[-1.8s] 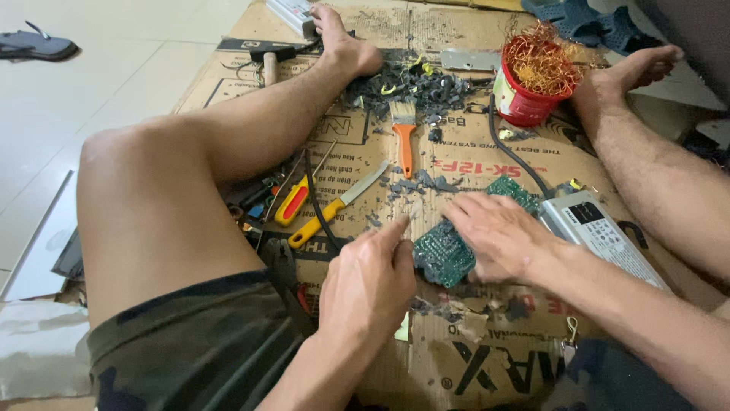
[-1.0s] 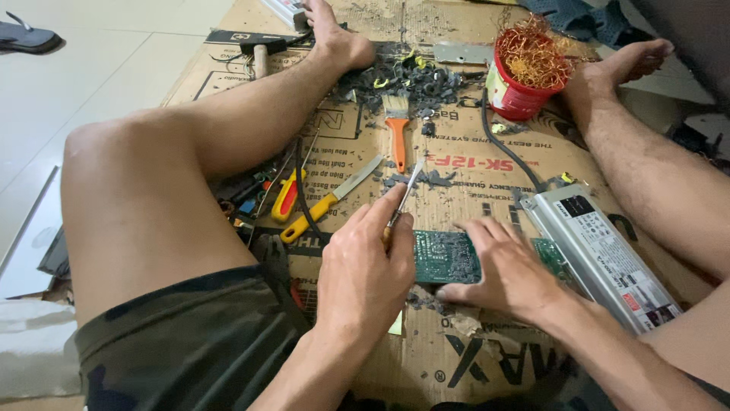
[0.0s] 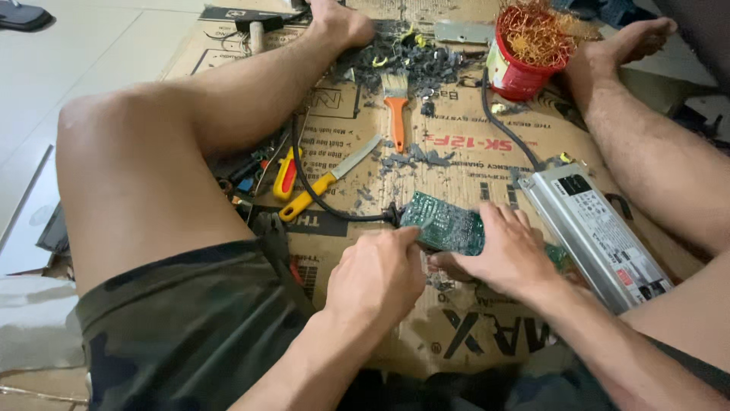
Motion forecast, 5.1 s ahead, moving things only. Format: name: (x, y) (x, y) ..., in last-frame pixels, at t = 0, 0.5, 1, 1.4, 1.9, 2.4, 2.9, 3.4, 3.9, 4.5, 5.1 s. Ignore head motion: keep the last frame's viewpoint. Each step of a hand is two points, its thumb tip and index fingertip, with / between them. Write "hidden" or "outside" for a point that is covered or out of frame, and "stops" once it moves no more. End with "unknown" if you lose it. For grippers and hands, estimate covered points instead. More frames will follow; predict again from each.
flathead screwdriver: (420, 244) (444, 234) (448, 231) (447, 224) (415, 224) (424, 206) (400, 208) (428, 235) (428, 230) (405, 214) (412, 221)
left hand: (412, 248)/(421, 239) (433, 256)/(436, 244) (431, 251)/(432, 232) (430, 247)/(447, 236) (388, 244)/(394, 255) (407, 250)/(401, 250) (384, 217)/(397, 231) (410, 264)/(416, 259) (413, 237)/(416, 253) (402, 222)/(397, 247) (421, 220)/(410, 244)
right hand: (445, 257)/(476, 209) (441, 257)/(478, 214) (438, 246)/(482, 212) (435, 244)/(481, 214) (441, 250)/(480, 212) (435, 252)/(479, 210) (448, 250)/(481, 217) (447, 251)/(477, 211) (444, 253)/(481, 214) (442, 250)/(472, 207) (435, 246)/(474, 205)

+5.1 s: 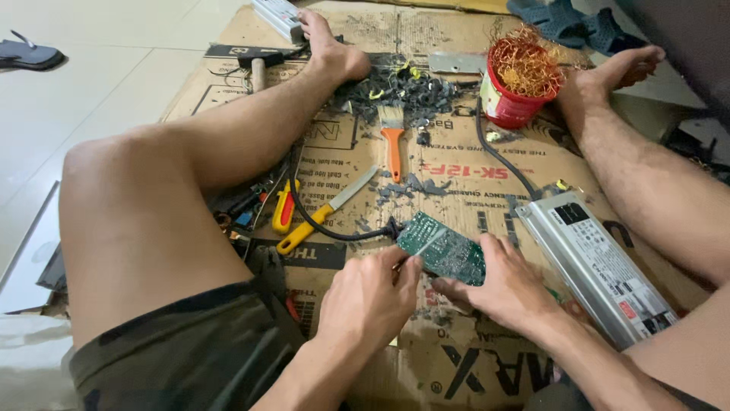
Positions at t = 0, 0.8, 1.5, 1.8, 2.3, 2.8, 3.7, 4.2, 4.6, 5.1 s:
flathead screwdriver: (406, 260) (419, 260) (431, 257) (428, 257) (429, 259) (423, 256) (448, 266) (448, 256) (445, 252) hidden
left hand: (415, 260)/(405, 284) (406, 279)/(424, 256) (416, 282)/(431, 256) (411, 277)/(427, 254) (415, 279)/(430, 256) (413, 273)/(426, 259) (432, 278)/(442, 272) (445, 284)/(441, 265) (447, 282)/(436, 271) (437, 268)/(436, 272)
right hand: (431, 282)/(470, 238) (458, 246)/(473, 241) (488, 246)/(475, 243) (465, 246)/(471, 243) (471, 244)/(473, 252) (437, 266)/(456, 235) (431, 285)/(468, 241) (430, 286)/(473, 247) (430, 285)/(473, 248) (456, 240)/(465, 248)

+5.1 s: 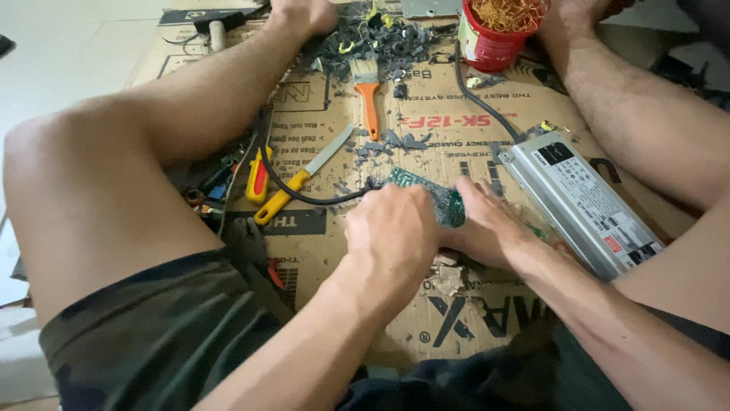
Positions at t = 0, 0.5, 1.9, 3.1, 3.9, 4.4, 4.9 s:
green circuit board with black cable: (456, 211) (463, 199) (392, 229) (395, 223) (380, 227) (371, 231) (368, 218)
flathead screwdriver: hidden hidden (401, 236) hidden (405, 232) (401, 229) (393, 222)
left hand: (415, 217)/(416, 222) (410, 215)/(426, 220) (385, 272)/(391, 268) (399, 258)/(407, 272) (396, 254)/(406, 257) (387, 262)/(399, 253) (371, 260)/(387, 232)
right hand: (436, 189)/(447, 198) (418, 205)/(472, 186) (423, 177)/(434, 188) (424, 185)/(440, 193) (425, 179)/(440, 194) (426, 181)/(444, 200) (432, 182)/(446, 204)

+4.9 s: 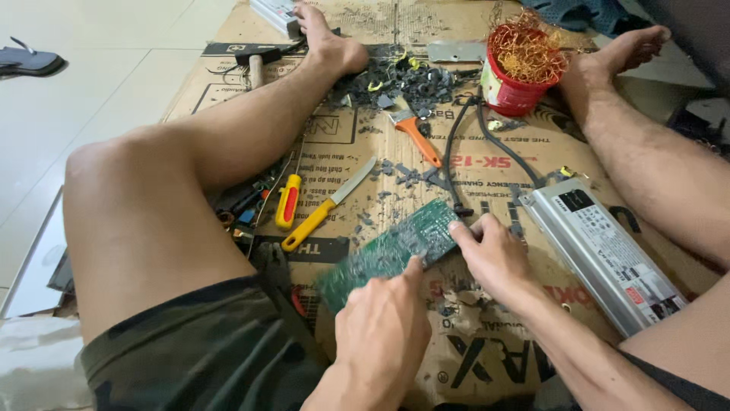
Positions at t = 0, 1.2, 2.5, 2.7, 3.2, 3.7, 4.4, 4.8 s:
green circuit board with black cable: (391, 253) (388, 240) stops
flathead screwdriver: (421, 263) (421, 261) (418, 267) (418, 269) (419, 262) (419, 262) (417, 265) (402, 242)
left hand: (398, 299)/(413, 271) (414, 275)/(422, 256) (412, 282)/(424, 260) (412, 282)/(423, 259) (410, 278)/(420, 256) (407, 279)/(419, 257) (407, 280)/(418, 259) (389, 275)/(403, 257)
right hand: (456, 223)/(469, 245) (468, 228)/(466, 241) (465, 238)/(467, 240) (468, 240)/(467, 243) (468, 244)/(463, 254) (460, 243)/(459, 242) (458, 234)/(460, 238) (466, 226)/(463, 230)

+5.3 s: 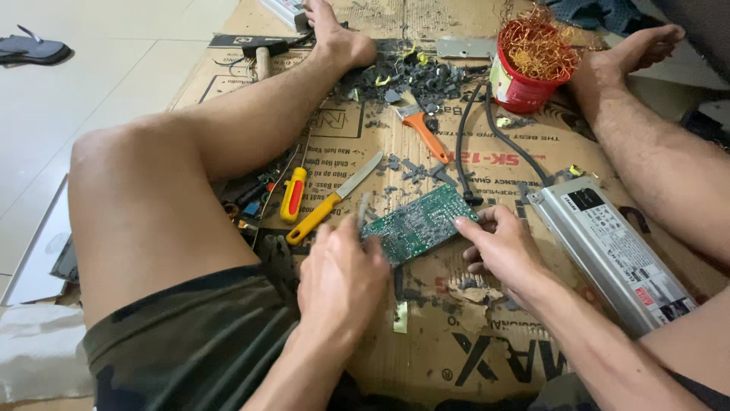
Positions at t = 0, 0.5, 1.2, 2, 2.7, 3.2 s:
green circuit board with black cable: (400, 234) (402, 234) (434, 268) (442, 232) (422, 236) (422, 234)
flathead screwdriver: (360, 221) (365, 234) (397, 269) (412, 268) (426, 267) hidden
left hand: (367, 243)/(356, 225) (380, 248)/(360, 233) (411, 275)/(395, 272) (379, 228)/(385, 237) (403, 288)/(426, 282) (427, 266)/(424, 276)
right hand: (458, 222)/(478, 223) (464, 218)/(477, 223) (466, 222)/(483, 211) (462, 256)/(473, 201) (433, 275)/(456, 220) (423, 285)/(456, 225)

